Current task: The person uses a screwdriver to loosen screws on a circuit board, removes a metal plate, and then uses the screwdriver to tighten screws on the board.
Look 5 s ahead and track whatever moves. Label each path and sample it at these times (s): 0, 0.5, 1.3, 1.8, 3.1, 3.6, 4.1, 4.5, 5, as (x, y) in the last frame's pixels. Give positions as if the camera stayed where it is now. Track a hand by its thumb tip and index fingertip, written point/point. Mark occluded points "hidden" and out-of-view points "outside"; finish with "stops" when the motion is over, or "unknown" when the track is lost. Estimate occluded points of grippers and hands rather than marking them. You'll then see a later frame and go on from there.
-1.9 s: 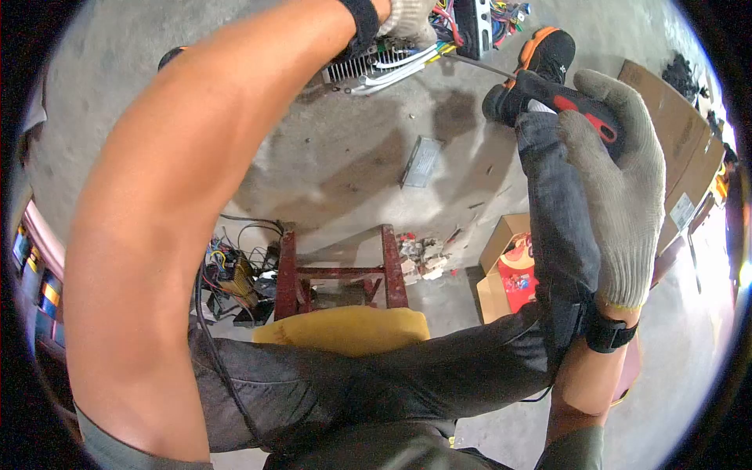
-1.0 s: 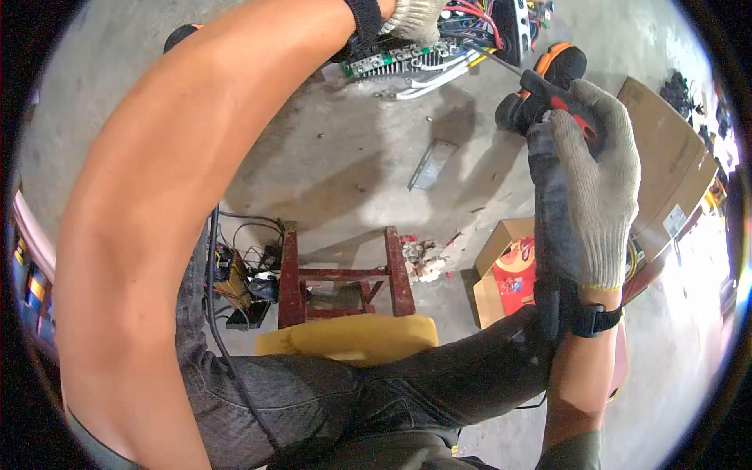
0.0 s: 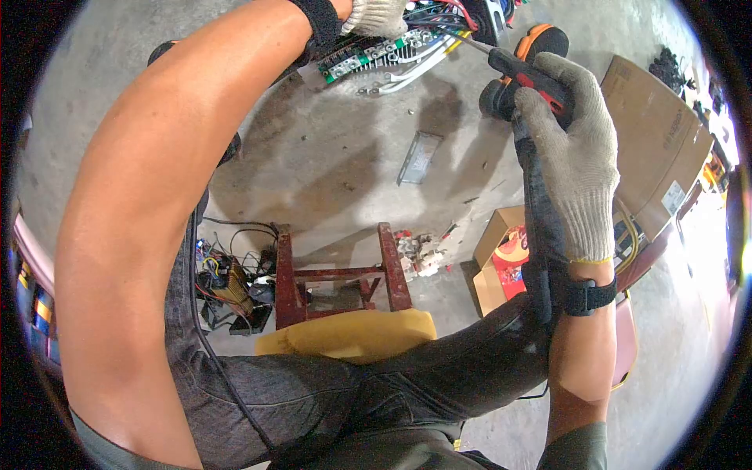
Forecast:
black and red screwdriver: (509, 65) (504, 61) (496, 45) (492, 39) (496, 46) (491, 49) (488, 44) (495, 48) (490, 43)
green circuit board with wires: (397, 39) (409, 36) (417, 25) (421, 23) hidden (412, 26) stops
right hand: (535, 96)/(545, 65) (521, 100)/(529, 58) (520, 74)/(547, 33) (506, 68)/(534, 19) (509, 61)/(542, 26) (525, 70)/(547, 32) (511, 64)/(543, 28) (520, 71)/(548, 32) (512, 67)/(541, 20)

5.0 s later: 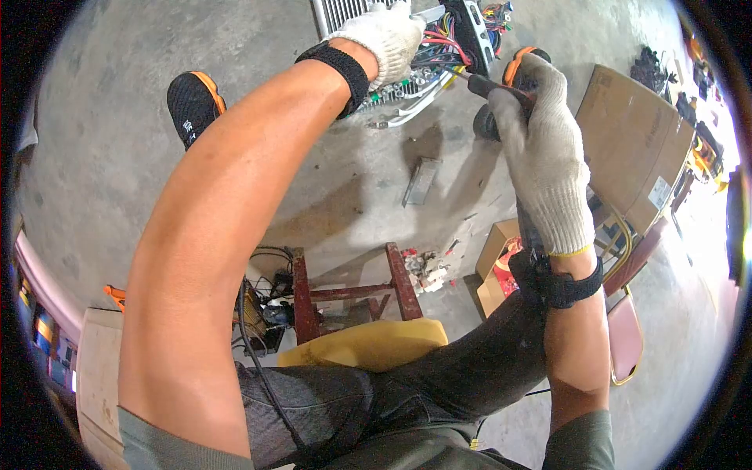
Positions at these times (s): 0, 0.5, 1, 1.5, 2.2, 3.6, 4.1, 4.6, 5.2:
black and red screwdriver: (482, 86) (485, 86) (484, 85) (488, 88) (501, 105) (401, 223) (395, 227) (361, 192) (369, 195)
green circuit board with wires: (416, 67) (416, 66) (416, 68) (416, 65) (413, 58) (394, 74) stops
left hand: (400, 65)/(415, 23) (399, 64)/(416, 24) (400, 66)/(415, 25) (400, 66)/(415, 23) (394, 52)/(426, 23) outside/(227, 335) outside/(146, 374) (110, 389)/(84, 317) (67, 312)/(66, 268)
right hand: (500, 105)/(522, 62) (507, 107)/(531, 64) (499, 107)/(525, 65) (505, 102)/(530, 70) (525, 114)/(539, 93) (406, 230)/(415, 223) (399, 234)/(409, 225) (367, 202)/(379, 188) (376, 205)/(390, 190)

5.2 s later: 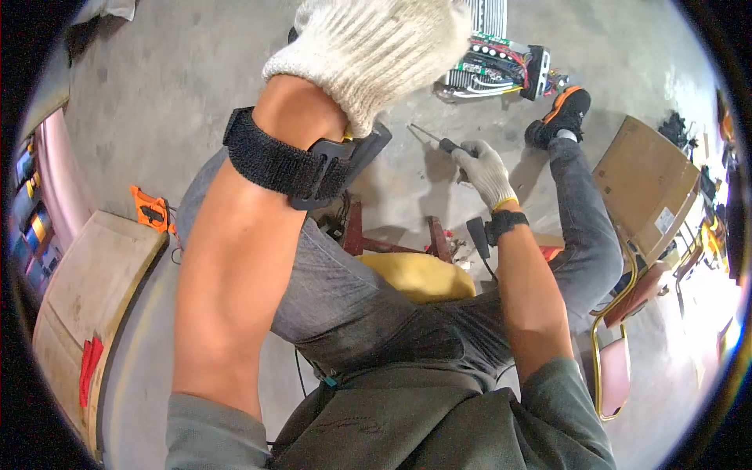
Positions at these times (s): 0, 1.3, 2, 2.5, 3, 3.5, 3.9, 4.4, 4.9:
black and red screwdriver: (449, 146) (579, 243) (580, 252) (580, 255) (579, 239) (583, 246) (597, 258) (597, 257) (576, 257)
left hand: outside (551, 149)/(548, 136) (558, 158)/(553, 150) (565, 154)/(560, 144) (567, 136)/(562, 131) (563, 163)/(556, 159) (553, 165)/(556, 169) (455, 197)/(483, 155) (561, 180)/(560, 163)
right hand: (455, 151)/(462, 150) (589, 281)/(589, 250) (588, 290)/(588, 259) (589, 296)/(589, 262) (583, 285)/(586, 255) (596, 286)/(587, 260) (608, 296)/(600, 272) (607, 294)/(601, 271) (590, 291)/(586, 266)

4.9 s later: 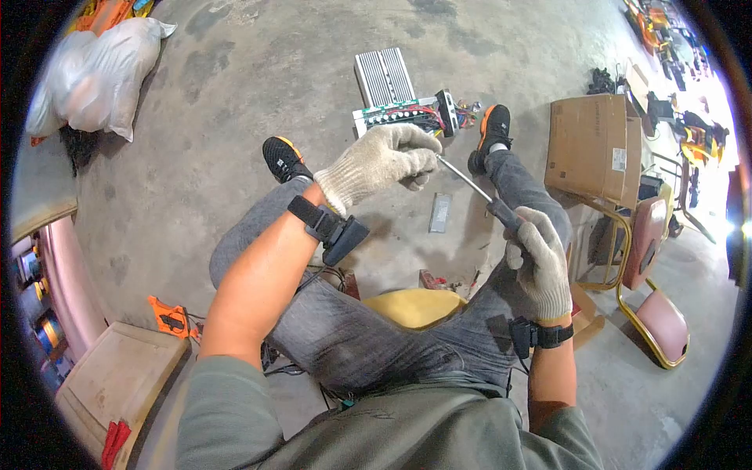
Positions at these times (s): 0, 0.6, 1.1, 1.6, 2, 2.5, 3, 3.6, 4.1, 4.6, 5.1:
black and red screwdriver: (499, 209) (507, 220) (513, 217) (528, 187) (503, 159) (463, 124) (423, 91) (416, 92) (414, 91) (410, 92) (407, 90)
left hand: (433, 157)/(437, 151) (436, 178)/(439, 175) (440, 181)/(444, 177) (418, 229)/(408, 218) (434, 214)/(431, 212) (467, 222)/(463, 215) (471, 197)/(464, 191) (465, 184)/(457, 177) stops
right hand: (526, 225)/(516, 213) (530, 240)/(528, 220) (536, 234)/(535, 214) (550, 203)/(551, 186) (524, 174)/(530, 155) (484, 134)/(486, 114) (435, 95)/(433, 80) (426, 95)/(424, 80) (424, 95)/(423, 80) (421, 95)/(416, 81) (415, 89)/(415, 73)

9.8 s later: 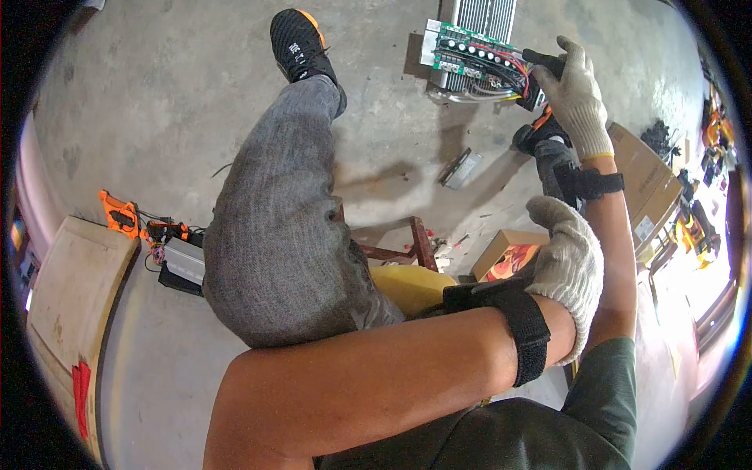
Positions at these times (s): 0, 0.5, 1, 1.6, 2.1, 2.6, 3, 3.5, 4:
black and red screwdriver: (533, 56) (533, 58) (532, 58) (535, 57) (534, 58) (576, 137) (531, 198) (497, 194) (513, 180)
left hand: (552, 268)/(553, 242) (551, 268)/(554, 241) (546, 265)/(555, 236) (554, 263)/(554, 237) (548, 267)/(549, 239) (573, 246)/(575, 219) (537, 104)/(515, 68) (549, 112)/(534, 81) (550, 119)/(535, 89)
right hand: (543, 63)/(563, 40) (541, 66)/(559, 43) (542, 65)/(561, 45) (546, 68)/(561, 52) (541, 67)/(556, 49) (590, 146)/(594, 140) (540, 200)/(541, 200) (507, 199)/(500, 202) (524, 190)/(506, 189)

